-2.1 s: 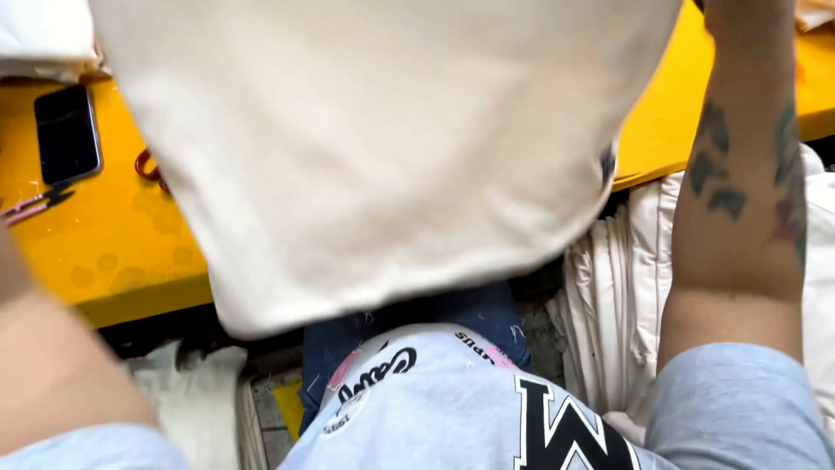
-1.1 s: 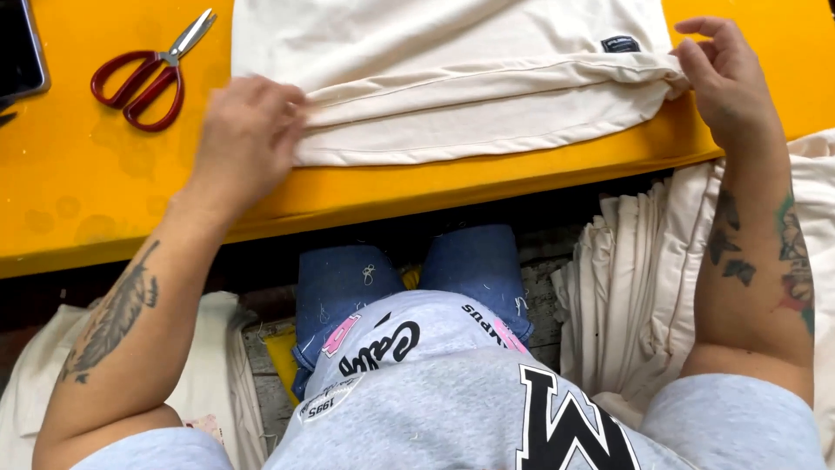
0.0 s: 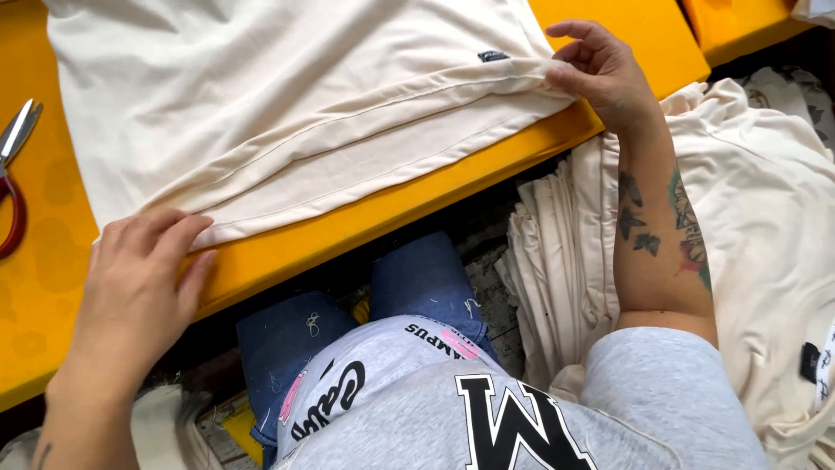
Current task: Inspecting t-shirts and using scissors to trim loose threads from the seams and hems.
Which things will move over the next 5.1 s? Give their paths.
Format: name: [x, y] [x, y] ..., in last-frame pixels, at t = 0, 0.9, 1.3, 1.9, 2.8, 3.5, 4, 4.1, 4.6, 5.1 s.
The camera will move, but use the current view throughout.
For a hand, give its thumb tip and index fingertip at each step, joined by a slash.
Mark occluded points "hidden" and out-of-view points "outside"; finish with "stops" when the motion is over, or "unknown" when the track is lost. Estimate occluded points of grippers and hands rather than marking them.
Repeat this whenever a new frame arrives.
cream t-shirt: [307, 98] [313, 105] [305, 107] [319, 97] [311, 92] [305, 107] [290, 124] [299, 104] [307, 64] [297, 76]
left hand: [207, 259]/[201, 230] [253, 252]/[249, 228] [237, 248]/[202, 186] [185, 242]/[173, 225] [86, 235]/[95, 224] [108, 219]/[118, 201] [419, 195]/[405, 176] [388, 184]/[388, 186] [55, 214]/[77, 214] [22, 205]/[0, 190]
right hand: [549, 72]/[549, 36] [500, 107]/[492, 64] [455, 169]/[482, 99] [518, 153]/[586, 85] [206, 304]/[167, 210] [455, 98]/[440, 85] [257, 105]/[310, 107] [199, 44]/[264, 62] outside [490, 55]/[468, 48]

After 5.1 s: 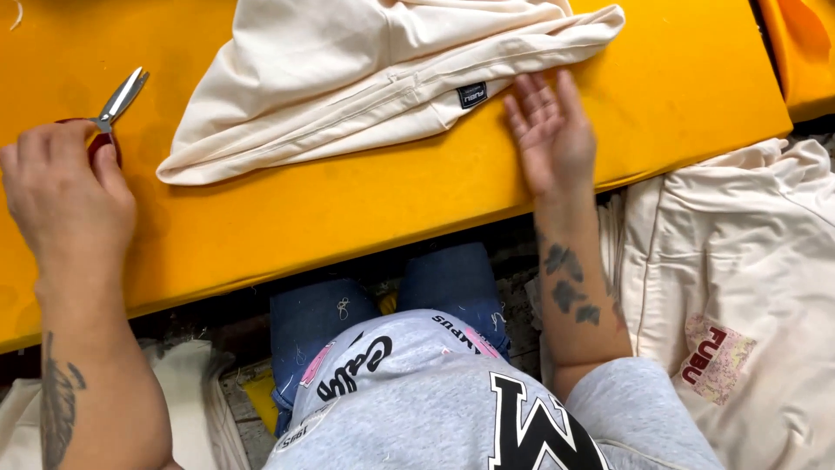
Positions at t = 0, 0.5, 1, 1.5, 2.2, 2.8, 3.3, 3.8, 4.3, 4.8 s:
cream t-shirt: [372, 72] [364, 65] [376, 48] [382, 42] [369, 50] [376, 45] stops
red-handled scissors: [102, 128] [92, 125] [290, 113] [328, 110] [310, 123] [329, 109] [335, 106] [336, 107] [336, 110] [352, 101]
left hand: [114, 155]/[99, 139] [91, 155]/[62, 147] [275, 160]/[277, 121] [304, 148]/[310, 103] [294, 171]/[299, 127] [296, 141]/[309, 101] [305, 135]/[317, 96] [299, 132]/[312, 104] [300, 141]/[311, 115] [316, 134]/[336, 96]
right hand: [564, 77]/[542, 66] [433, 99]/[429, 88] [431, 81]/[431, 71] [422, 85]/[424, 78] [408, 91]/[410, 84] [407, 99]/[412, 86] [400, 97]/[407, 83] [401, 98]/[408, 85] [435, 88]/[439, 77] [434, 91]/[435, 76]

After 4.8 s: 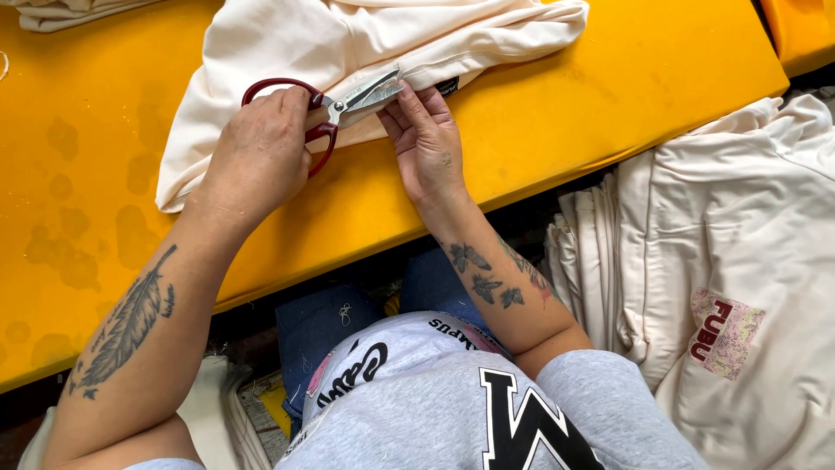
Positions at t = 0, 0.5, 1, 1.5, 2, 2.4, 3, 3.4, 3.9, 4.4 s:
cream t-shirt: [339, 55] [340, 54] [348, 49] [353, 49] [354, 47] [355, 46] [357, 47] [356, 47] [358, 45] [363, 45]
red-handled scissors: [324, 111] [319, 114] [337, 102] [352, 92] [347, 93] [358, 86] [371, 83] [366, 85] [370, 82] [392, 79]
left hand: [292, 147]/[307, 108] [287, 143]/[298, 119] [303, 138]/[321, 95] [316, 120]/[335, 86] [310, 120]/[329, 91] [323, 114]/[343, 79] [341, 106]/[355, 79] [342, 107]/[344, 88] [336, 118]/[352, 83] [351, 109]/[370, 79]
right hand: [402, 92]/[402, 77] [404, 90]/[404, 77] [417, 92]/[424, 70] [412, 94]/[420, 73] [425, 84]/[428, 72] [437, 81]/[443, 62] [440, 83]/[441, 66] [440, 81]/[442, 64] [466, 65]/[476, 44] [463, 73]/[470, 56]

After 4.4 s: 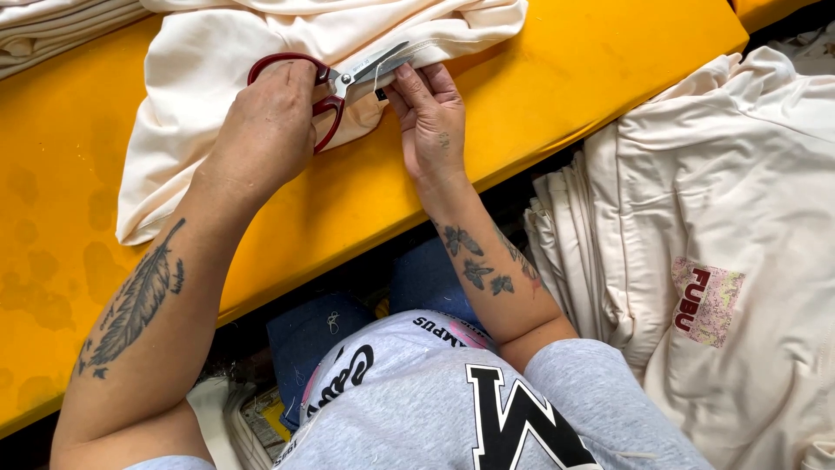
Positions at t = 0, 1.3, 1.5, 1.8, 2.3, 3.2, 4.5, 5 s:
cream t-shirt: [294, 55] [293, 55] [294, 54] [293, 51] [291, 54] [287, 56] [291, 62] [355, 80]
red-handled scissors: [333, 85] [338, 81] [338, 80] [326, 68] [299, 87] [315, 63] [251, 85] [91, 136]
left hand: [296, 120]/[311, 88] [324, 100]/[321, 81] [315, 107]/[318, 80] [313, 105]/[312, 70] [276, 136]/[285, 86] [331, 89]/[322, 67] [274, 116]/[265, 95] [132, 159]/[109, 139]
right hand: [401, 70]/[406, 52] [413, 66]/[417, 42] [412, 65]/[417, 41] [416, 62]/[423, 38] [406, 67]/[408, 49] [417, 59]/[404, 54] [433, 58]/[433, 39] [617, 11]/[619, 1]

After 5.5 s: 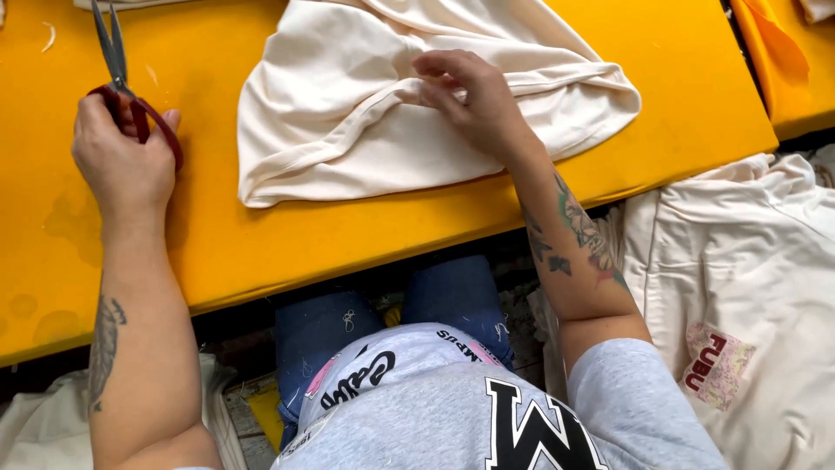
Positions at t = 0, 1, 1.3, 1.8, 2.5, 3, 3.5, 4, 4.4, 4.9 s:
cream t-shirt: [411, 98] [438, 28] [438, 28] [438, 28] [438, 28] outside [439, 16] [450, 49] [442, 36] [413, 59]
red-handled scissors: [124, 94] [147, 92] [80, 52] [132, 67] [147, 82] [118, 90] stops
left hand: [172, 115]/[125, 108] [169, 98]/[117, 91] [110, 68]/[61, 63] [156, 73]/[119, 56] [140, 91]/[128, 69] [211, 73]/[118, 4] [252, 75]/[240, 64] [239, 83]/[228, 74] [269, 91]/[265, 81] outside
right hand: [424, 89]/[416, 63] [595, 72]/[590, 41] unknown

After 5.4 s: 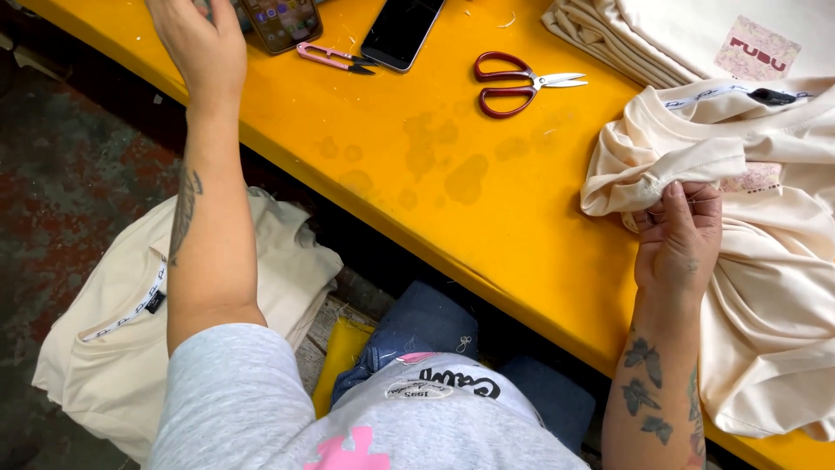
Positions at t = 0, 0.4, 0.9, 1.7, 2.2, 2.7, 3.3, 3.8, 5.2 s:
cream t-shirt: [744, 222] [746, 223] [752, 224] [806, 246] stops
smartphone in a dark case: [280, 21] [285, 20] [281, 20] [581, 44] [629, 85] [634, 84] [642, 80] [647, 84] [642, 87]
left hand: outside [261, 5]/outside [235, 17]/outside [515, 49]/[523, 42] [578, 83]/[590, 86] [579, 88]/[592, 81] [584, 86]/[595, 78] [596, 91]/[608, 75] [596, 124]/[609, 86]
right hand: [672, 186]/[683, 194] [668, 185]/[675, 196] [664, 183]/[656, 206] [615, 96]/[578, 74] [671, 92]/[641, 78] [672, 95]/[649, 76] [682, 94]/[646, 71] stops

